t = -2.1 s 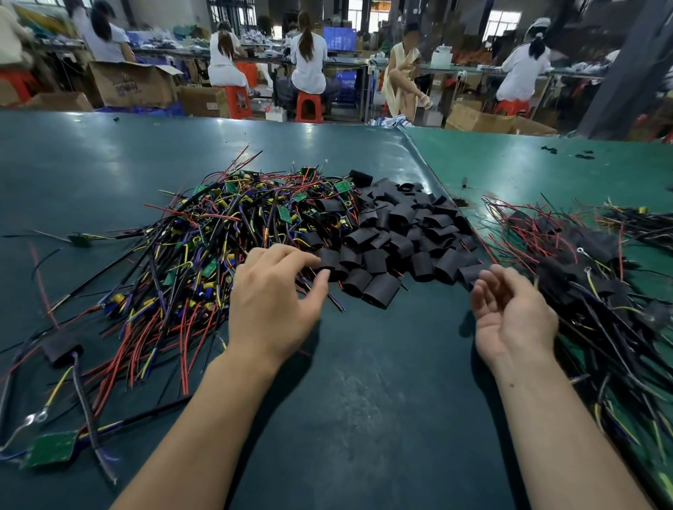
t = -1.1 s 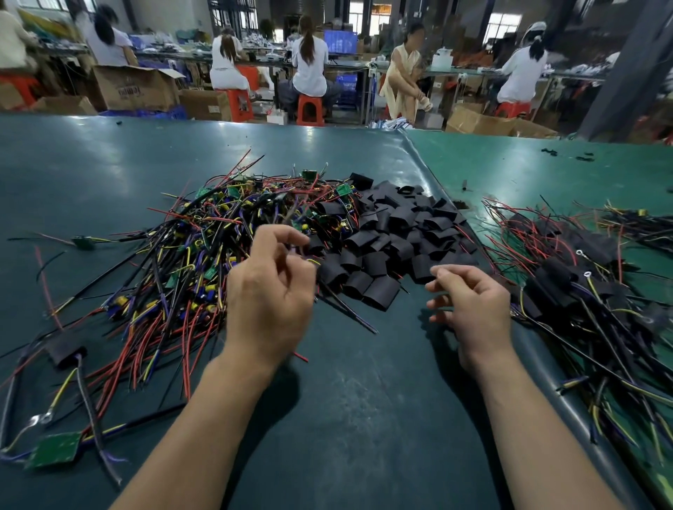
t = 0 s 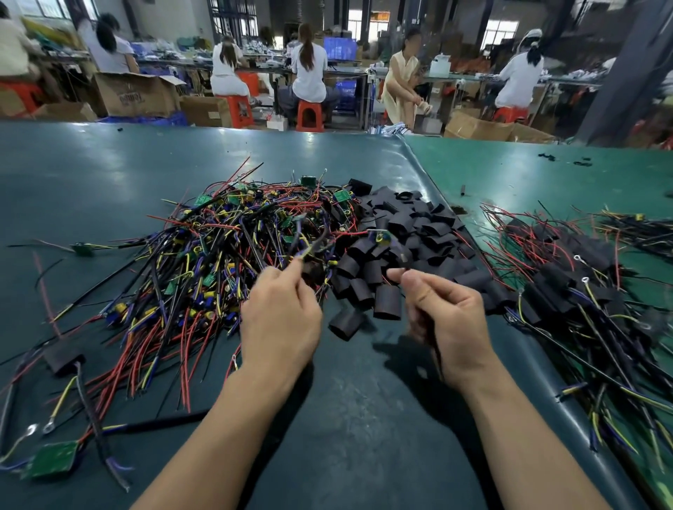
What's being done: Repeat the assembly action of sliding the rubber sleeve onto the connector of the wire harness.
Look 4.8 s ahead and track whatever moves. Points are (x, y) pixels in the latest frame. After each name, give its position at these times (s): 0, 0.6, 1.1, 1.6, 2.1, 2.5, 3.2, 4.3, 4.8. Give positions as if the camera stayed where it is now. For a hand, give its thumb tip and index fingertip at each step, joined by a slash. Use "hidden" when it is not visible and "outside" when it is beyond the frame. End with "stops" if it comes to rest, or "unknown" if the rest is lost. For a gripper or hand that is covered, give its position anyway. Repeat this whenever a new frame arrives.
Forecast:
wire harness with blue and yellow connector: (383, 238) (417, 254) (409, 266) (413, 278) (431, 277) (441, 274) (465, 277) (459, 274) (461, 285)
black rubber sleeve: (346, 323) (346, 323) (338, 320) (330, 318) (343, 330) (338, 313) (333, 298) (332, 297) (343, 307)
left hand: (301, 274)/(298, 249) (366, 312)/(352, 291) (346, 319)/(349, 308) (344, 315)/(349, 284) (358, 338)/(357, 304) (352, 318)/(353, 292) (347, 309)/(344, 269) (350, 304)/(343, 266) (355, 315)/(358, 274)
right hand: (405, 277)/(389, 276) (435, 259)/(408, 282) (417, 294)/(396, 283) (434, 271)/(425, 275) (434, 277)/(442, 269) (441, 275)/(445, 261) (441, 274)/(458, 260) (431, 275)/(447, 258) (431, 281)/(449, 272)

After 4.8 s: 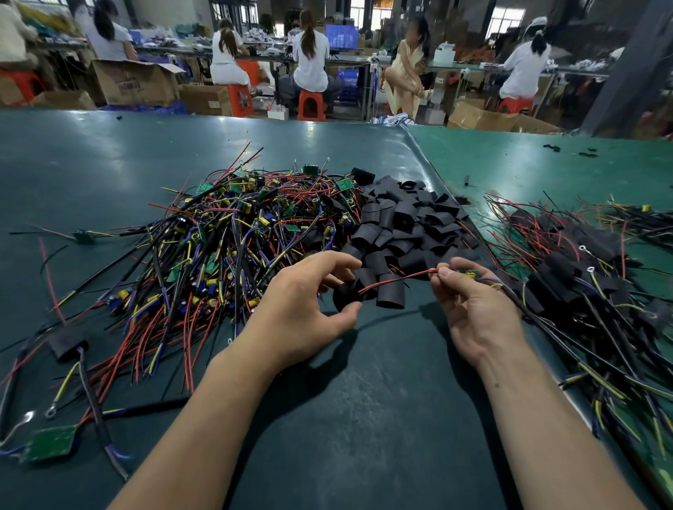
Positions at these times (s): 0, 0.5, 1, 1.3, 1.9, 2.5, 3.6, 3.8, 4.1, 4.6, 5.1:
wire harness with blue and yellow connector: (466, 274) (384, 281) (384, 273) (377, 275) (378, 283) (377, 282) (378, 287) (389, 278) stops
black rubber sleeve: (347, 294) (348, 295) (358, 283) (351, 285) (355, 294) (352, 289) (358, 296) (369, 281) (373, 276) stops
left hand: (359, 303)/(362, 263) (359, 303)/(365, 266) (368, 294)/(367, 258) (367, 292)/(366, 255) (371, 302)/(379, 258) (349, 305)/(357, 270) (373, 303)/(373, 267) (371, 300)/(360, 255) (362, 292)/(355, 264) (366, 292)/(355, 261) (368, 294)/(359, 260)
right hand: (435, 271)/(454, 261) (395, 275)/(392, 253) (399, 273)/(394, 257) (391, 282)/(388, 263) (387, 289)/(380, 278) (386, 288)/(383, 272) (387, 289)/(377, 282) (399, 276)/(389, 270) (402, 275)/(394, 265) (400, 279)/(389, 273) (400, 280)/(389, 272)

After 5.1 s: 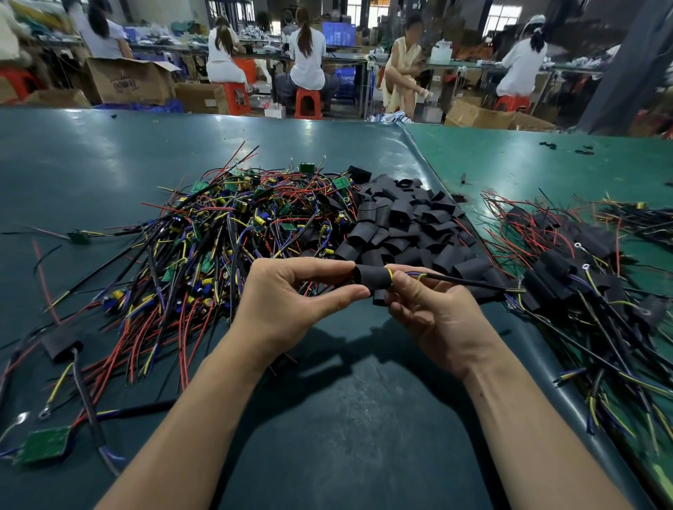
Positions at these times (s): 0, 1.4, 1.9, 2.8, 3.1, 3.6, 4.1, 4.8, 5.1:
wire harness with blue and yellow connector: (389, 277) (378, 285) (374, 291) (380, 282) stops
black rubber sleeve: (371, 278) (365, 298) (362, 307) (360, 283) (357, 284) (361, 288) stops
left hand: (364, 292)/(354, 259) (375, 326)/(368, 275) (377, 336)/(376, 288) (365, 303)/(355, 263) (362, 309)/(347, 253) (357, 307)/(355, 283) (354, 302)/(354, 275) (341, 298)/(342, 290) (345, 306)/(351, 301)
right hand: (396, 278)/(385, 271) (385, 281)/(373, 274) (380, 287)/(365, 284) (388, 283)/(382, 274) stops

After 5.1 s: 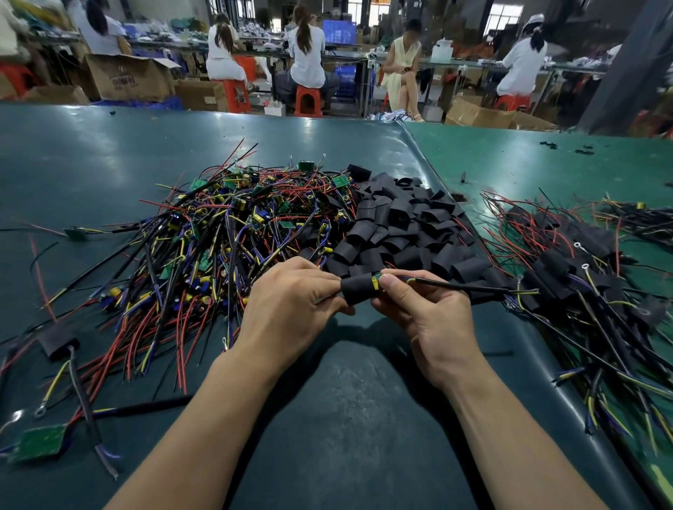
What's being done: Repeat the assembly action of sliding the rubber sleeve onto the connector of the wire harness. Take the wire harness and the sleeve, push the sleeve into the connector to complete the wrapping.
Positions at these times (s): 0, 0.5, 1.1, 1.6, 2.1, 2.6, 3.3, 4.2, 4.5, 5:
wire harness with blue and yellow connector: (375, 282) (380, 278) (372, 281) (371, 284) (382, 276) (369, 287) (385, 273) (389, 288) (381, 284) (376, 290)
black rubber sleeve: (357, 288) (361, 281) (355, 285) (354, 289) (363, 284) (350, 296) (344, 292) (357, 295) (358, 295) (354, 299)
left hand: (345, 305)/(351, 299) (363, 316)/(349, 267) (355, 304)/(354, 269) (354, 307)/(356, 278) (351, 305)/(352, 267) (362, 307)/(365, 275) (371, 306)/(359, 258) (377, 307)/(368, 260) (380, 307)/(370, 265) (377, 312)/(374, 267)
right hand: (384, 282)/(384, 275) (387, 277)/(386, 272) (378, 278)/(382, 271) (376, 280)/(378, 274) (390, 272)/(391, 269) (378, 283)/(379, 277) (403, 268)/(402, 264) (403, 280)/(402, 278) (393, 277)/(391, 274) (381, 283)/(382, 280)

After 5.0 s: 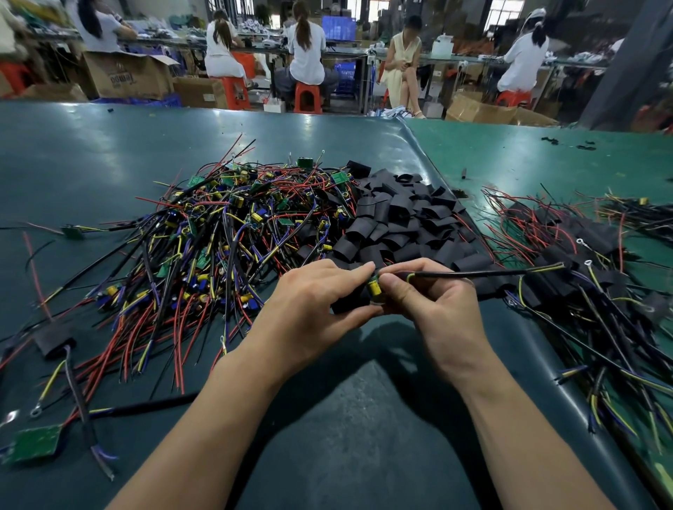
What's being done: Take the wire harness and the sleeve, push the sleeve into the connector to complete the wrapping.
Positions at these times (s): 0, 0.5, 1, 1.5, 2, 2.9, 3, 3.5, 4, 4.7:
wire harness with blue and yellow connector: (374, 287) (390, 271) (380, 278) (378, 284) (380, 278) (388, 261) (378, 261) (362, 269) (372, 268) (381, 271)
black rubber sleeve: (352, 297) (364, 276) (359, 285) (357, 284) (361, 282) (368, 261) (361, 259) (353, 255) (360, 262) (363, 266)
left hand: (376, 309)/(372, 264) (357, 291)/(344, 270) (368, 312)/(346, 295) (375, 316)/(356, 280) (368, 316)/(355, 267) (343, 266)/(331, 248) (360, 260)/(351, 254) (338, 242)/(351, 236) (349, 250)/(356, 242) (349, 255)/(350, 265)
right hand: (380, 280)/(381, 277) (403, 267)/(401, 264) (390, 273)/(387, 270) (384, 282)/(382, 279) (389, 277)/(386, 275) (394, 265)/(399, 257) (385, 266)/(392, 258) (367, 279)/(371, 267) (375, 276)/(381, 264) (380, 276)/(386, 269)

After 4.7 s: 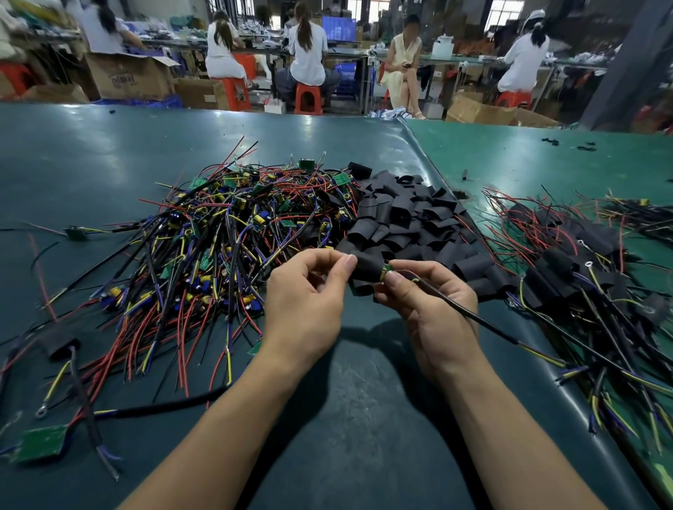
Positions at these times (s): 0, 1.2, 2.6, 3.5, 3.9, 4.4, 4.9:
wire harness with blue and yellow connector: (384, 272) (461, 249) (448, 253) (381, 272) (386, 277) stops
black rubber sleeve: (366, 267) (302, 298) hidden hidden hidden hidden hidden
black rubber sleeve: hidden (390, 288) (317, 256) (347, 282) (356, 283) (362, 280) (364, 283)
left hand: (351, 256)/(353, 266) (388, 306)/(398, 276) (333, 263)/(310, 228) (359, 296)/(357, 253) (366, 297)/(367, 259) (374, 290)/(371, 257) (374, 289)/(374, 265)
right hand: (382, 277)/(389, 270) (467, 260)/(472, 257) (459, 258)/(464, 256) (397, 268)/(402, 267) (399, 272)/(399, 268) (396, 275)/(395, 270) (395, 273)/(391, 269)

